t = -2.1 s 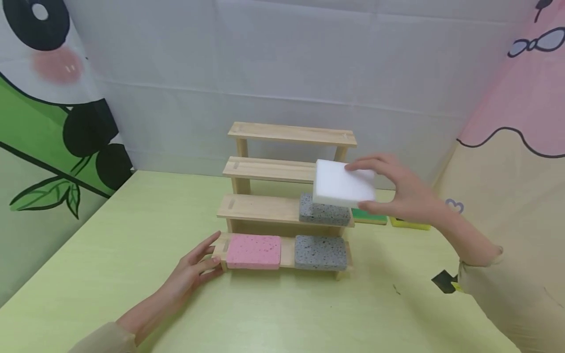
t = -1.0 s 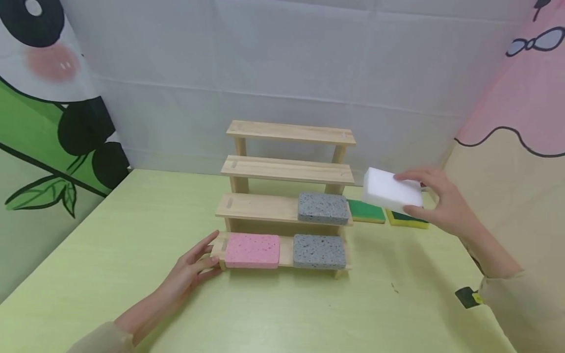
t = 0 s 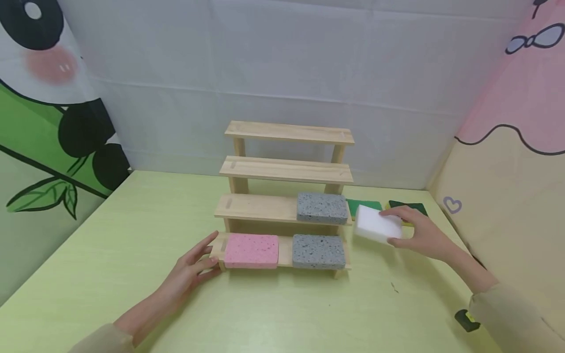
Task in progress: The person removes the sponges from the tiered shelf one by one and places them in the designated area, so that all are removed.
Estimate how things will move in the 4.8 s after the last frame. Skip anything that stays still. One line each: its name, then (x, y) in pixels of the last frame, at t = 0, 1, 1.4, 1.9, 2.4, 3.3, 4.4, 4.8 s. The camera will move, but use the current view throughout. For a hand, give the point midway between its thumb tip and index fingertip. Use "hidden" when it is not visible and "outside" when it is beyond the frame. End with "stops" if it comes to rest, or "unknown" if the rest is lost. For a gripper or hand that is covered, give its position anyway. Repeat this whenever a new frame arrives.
white sponge: (379, 225) (370, 238) stops
right hand: (375, 227) (366, 237) (364, 239) (365, 239) (365, 239) (365, 237) (340, 206) (333, 206)

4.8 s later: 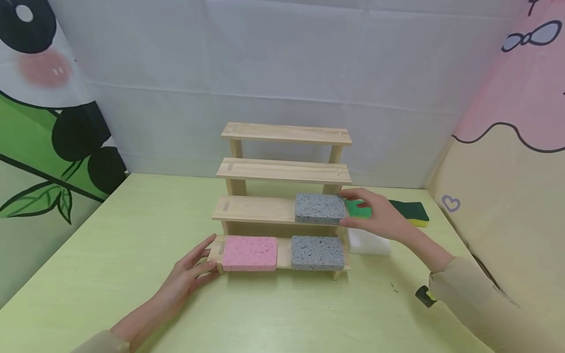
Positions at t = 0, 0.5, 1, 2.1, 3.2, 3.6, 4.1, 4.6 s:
gray speckled sponge: (320, 209) (320, 208) (328, 211) (354, 212) (403, 206) (416, 207) (421, 215) (422, 224)
right hand: (332, 207) (330, 208) (337, 211) (358, 213) (408, 210) (420, 211) (427, 216) (426, 225)

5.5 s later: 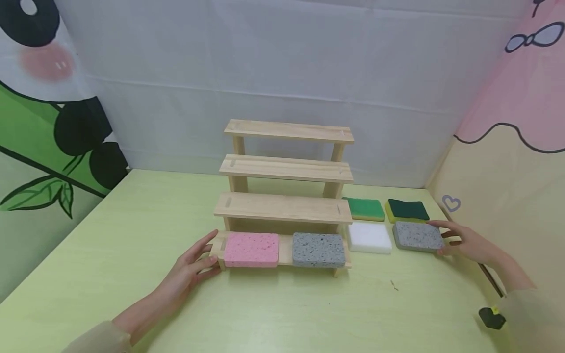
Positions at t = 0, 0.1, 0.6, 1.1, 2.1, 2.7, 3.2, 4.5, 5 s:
right hand: (422, 236) (422, 237) (422, 241) (422, 242) (421, 242) (421, 243) (420, 237) (357, 202) (320, 208)

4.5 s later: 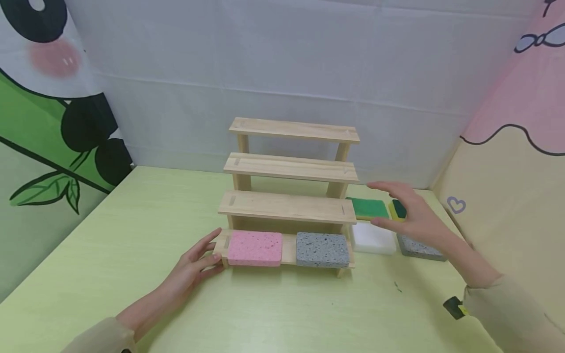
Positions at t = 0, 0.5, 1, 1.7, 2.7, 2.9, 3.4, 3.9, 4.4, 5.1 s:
pink sponge: (255, 248) (255, 248) (255, 248) (255, 248) (255, 248) (255, 247) (255, 247) (255, 247) (261, 244) (279, 245)
right hand: (361, 203) (324, 208) (293, 220) (272, 235) (258, 243) (256, 243) (254, 246) (255, 250) (260, 247) (278, 247)

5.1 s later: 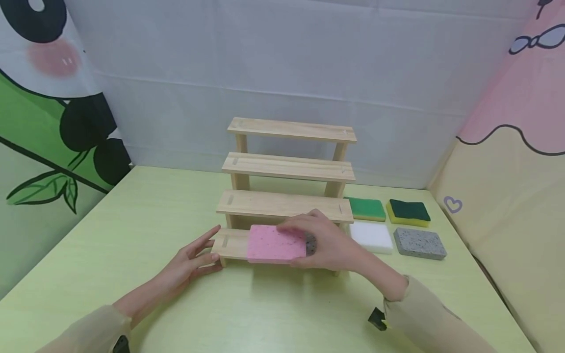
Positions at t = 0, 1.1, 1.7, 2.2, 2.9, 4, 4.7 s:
pink sponge: (276, 244) (312, 240) (334, 240) (354, 243) (380, 247) (385, 260) (379, 271)
right hand: (276, 246) (311, 238) (333, 241) (352, 245) (377, 248) (381, 262) (377, 271)

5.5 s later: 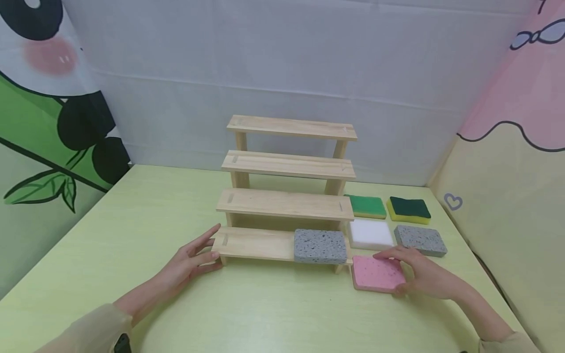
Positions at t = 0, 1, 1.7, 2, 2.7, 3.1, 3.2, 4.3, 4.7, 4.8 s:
right hand: (374, 274) (374, 272) (373, 269) (373, 269) (373, 270) (375, 267) (376, 267) (359, 245) (347, 242) (345, 242)

